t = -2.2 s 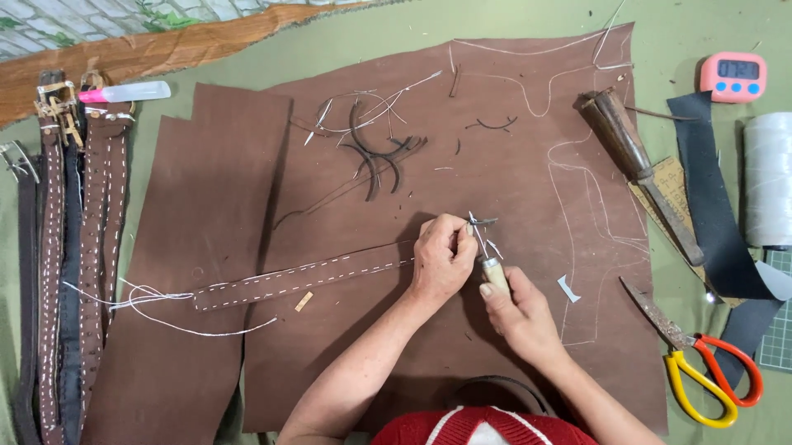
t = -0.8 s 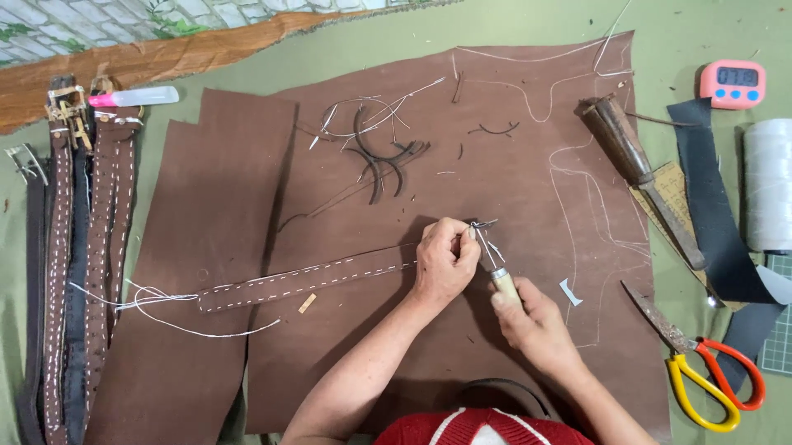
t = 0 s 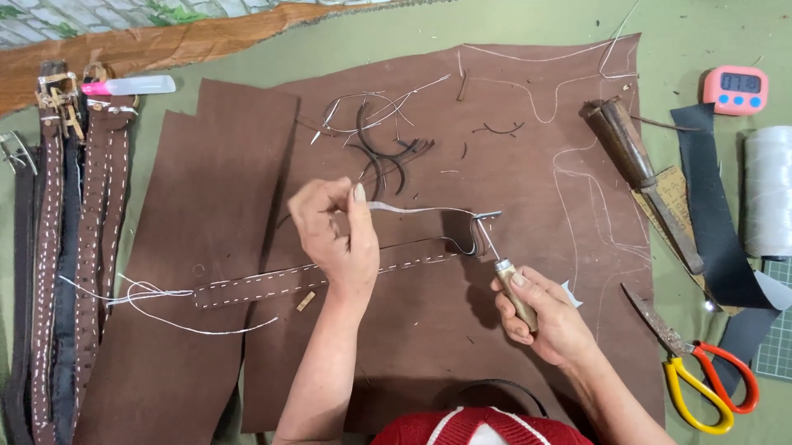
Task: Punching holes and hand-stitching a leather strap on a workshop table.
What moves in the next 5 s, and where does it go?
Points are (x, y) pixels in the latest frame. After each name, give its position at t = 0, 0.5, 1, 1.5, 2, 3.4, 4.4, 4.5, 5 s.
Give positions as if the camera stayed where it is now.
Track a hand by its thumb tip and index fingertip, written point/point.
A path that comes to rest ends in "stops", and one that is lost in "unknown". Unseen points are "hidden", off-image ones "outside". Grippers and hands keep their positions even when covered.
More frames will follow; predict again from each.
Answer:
left hand: (355, 190)/(352, 188) (467, 233)/(459, 215) (465, 219)/(462, 225) (464, 223)/(474, 202) (466, 238)/(478, 218) (458, 231)/(477, 215) stops
right hand: (513, 276)/(497, 289) (505, 282)/(490, 293) (491, 295)/(497, 282) (504, 280)/(489, 291) (504, 279)/(494, 290) (503, 287)/(508, 299) (496, 285)/(500, 261) (510, 276)/(496, 270) (489, 285)/(508, 254)

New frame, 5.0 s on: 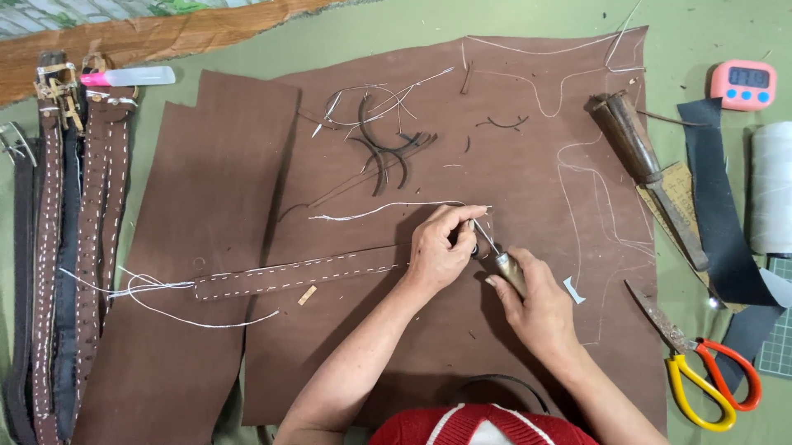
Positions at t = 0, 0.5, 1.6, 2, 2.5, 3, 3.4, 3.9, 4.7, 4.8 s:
wooden-handled stitching awl: (506, 265) (506, 279) (501, 267) (517, 275) (509, 266) (499, 249) (511, 241) (515, 240) hidden hidden
left hand: (466, 226)/(484, 210) (464, 228)/(486, 210) (463, 223)/(464, 205) (469, 228)/(471, 208) (466, 225)/(465, 206) (463, 220)/(458, 200) (467, 218)/(462, 201) (493, 230)/(491, 225) (484, 222)/(485, 223) (485, 224)/(487, 224)
right hand: (491, 282)/(511, 251) (509, 278)/(491, 281) (493, 281)/(502, 261) (508, 288)/(511, 270) (503, 277)/(514, 257) (492, 261)/(502, 237) (504, 246)/(512, 227) (509, 246)/(517, 224) (722, 197)/(732, 186) (656, 208)/(669, 191)

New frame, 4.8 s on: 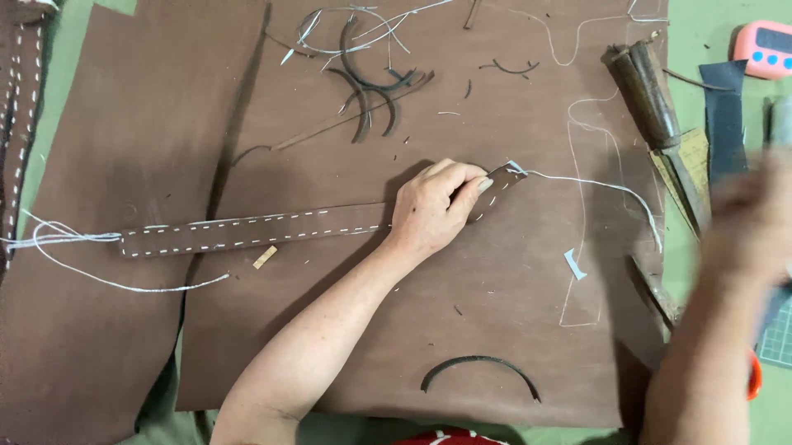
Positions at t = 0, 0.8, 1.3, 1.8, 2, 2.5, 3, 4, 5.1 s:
wooden-handled stitching awl: hidden (575, 183) (564, 185) (605, 171) (566, 200) (530, 217) (531, 215) (562, 198) (536, 227)
brown leather strap with white stitching and loose threads: (325, 222) (336, 236) (331, 239) (316, 238) (315, 237) (312, 238) (313, 237) (314, 242) (331, 268)
left hand: (483, 182)/(484, 183) (506, 206)/(509, 197) (498, 203)/(502, 191) (474, 177)/(481, 173) (471, 178)/(481, 172) (473, 176)/(477, 163) (477, 178)/(479, 161) (480, 184)/(481, 178) (508, 209)/(508, 196)
right hand: (673, 177)/(691, 157) (530, 194)/(547, 191) (537, 192)/(545, 172) (594, 175)/(599, 152) (563, 202)/(562, 179) (526, 223)/(521, 202) (524, 220)/(520, 199) (554, 216)/(556, 183) (514, 232)/(516, 210)

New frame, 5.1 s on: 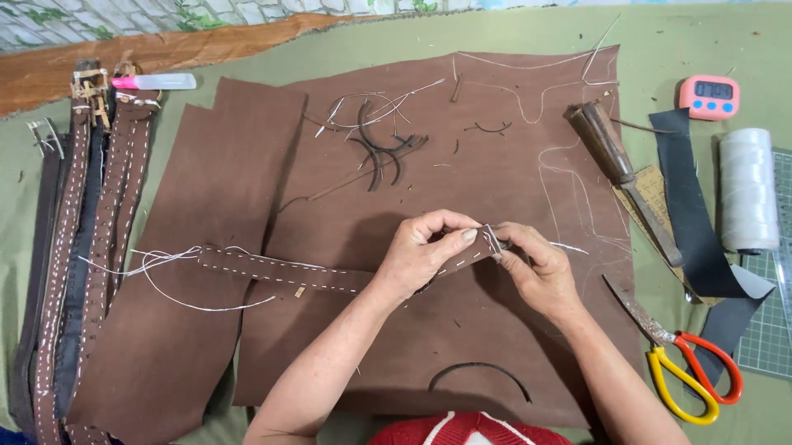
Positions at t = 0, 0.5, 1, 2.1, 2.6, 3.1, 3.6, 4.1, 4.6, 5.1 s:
brown leather strap with white stitching and loose threads: (350, 282) (366, 287) (374, 292) (372, 288) (371, 281) (376, 282) (383, 278) (386, 265) (384, 261) (383, 259)
left hand: (476, 234)/(477, 224) (497, 243)/(502, 236) (505, 247)/(506, 246) (506, 235)/(503, 246) (512, 232)/(509, 243) (527, 238)/(522, 259) (530, 239)/(519, 264) (525, 233)/(514, 264) (521, 227)/(509, 256) (513, 228)/(504, 261)
right hand: (491, 252)/(491, 235) (521, 229)/(506, 228) (523, 225)/(522, 244) (521, 221)/(517, 243) (525, 216)/(520, 235) (543, 216)/(531, 231) (554, 215)/(536, 239) (540, 206)/(524, 238) (544, 207)/(526, 241) (529, 207)/(519, 246)

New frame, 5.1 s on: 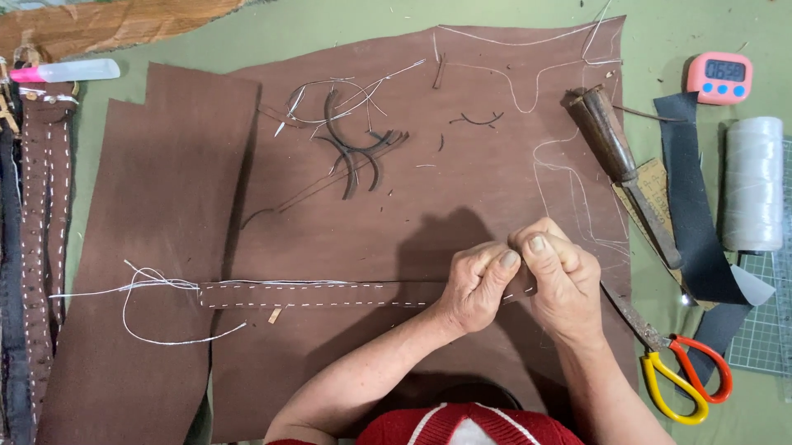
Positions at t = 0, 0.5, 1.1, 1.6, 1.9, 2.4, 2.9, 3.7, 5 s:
wooden-handled stitching awl: hidden hidden hidden hidden (504, 264) (553, 259) (550, 276) (481, 320) (473, 295)
brown leather strap with white stitching and loose threads: (366, 293) (372, 292) (365, 303) (364, 300) (359, 298) (359, 306) (361, 309) (344, 321) (331, 333)
left hand: (511, 250)/(502, 284) (513, 251)/(501, 283) (501, 244)/(499, 269) (490, 235)/(492, 221) (471, 228)/(477, 218) (477, 247)/(469, 220) (495, 283)/(489, 259) (403, 268)/(414, 245) (431, 279)/(434, 266)
right hand: (533, 234)/(520, 276) (533, 234)/(525, 277) (532, 233)/(513, 274) (518, 248)/(504, 229) (510, 265)/(485, 258) (548, 268)/(538, 241) (512, 285)/(518, 275) (481, 339)/(473, 297) (475, 309)/(467, 281)

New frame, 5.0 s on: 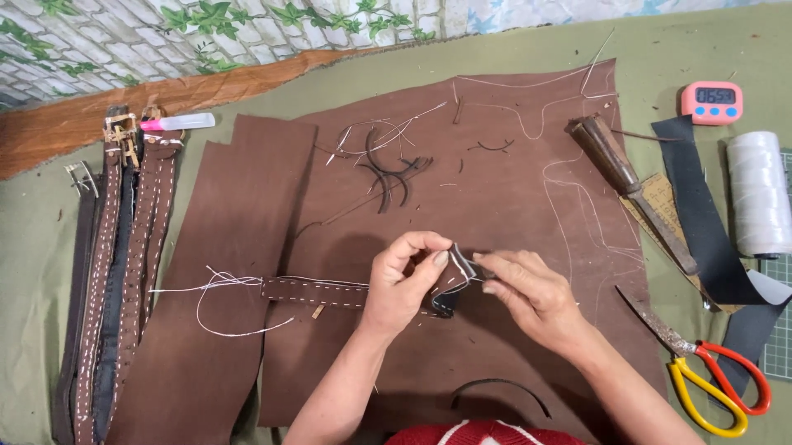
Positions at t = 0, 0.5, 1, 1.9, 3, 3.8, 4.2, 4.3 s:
brown leather strap with white stitching and loose threads: (365, 297) (378, 294) (393, 290) (393, 288) (384, 277) (391, 278) (392, 266) (392, 264)
left hand: (447, 255)/(449, 244) (463, 256)/(470, 247) (494, 262)/(498, 249) (494, 255)/(493, 278) (495, 269)/(495, 281) (506, 255)/(505, 267) stops
right hand: (486, 284)/(478, 258) (501, 255)/(481, 252) (508, 241)/(493, 266) (509, 240)/(498, 273) (516, 242)/(509, 280) (531, 235)/(514, 269) stops

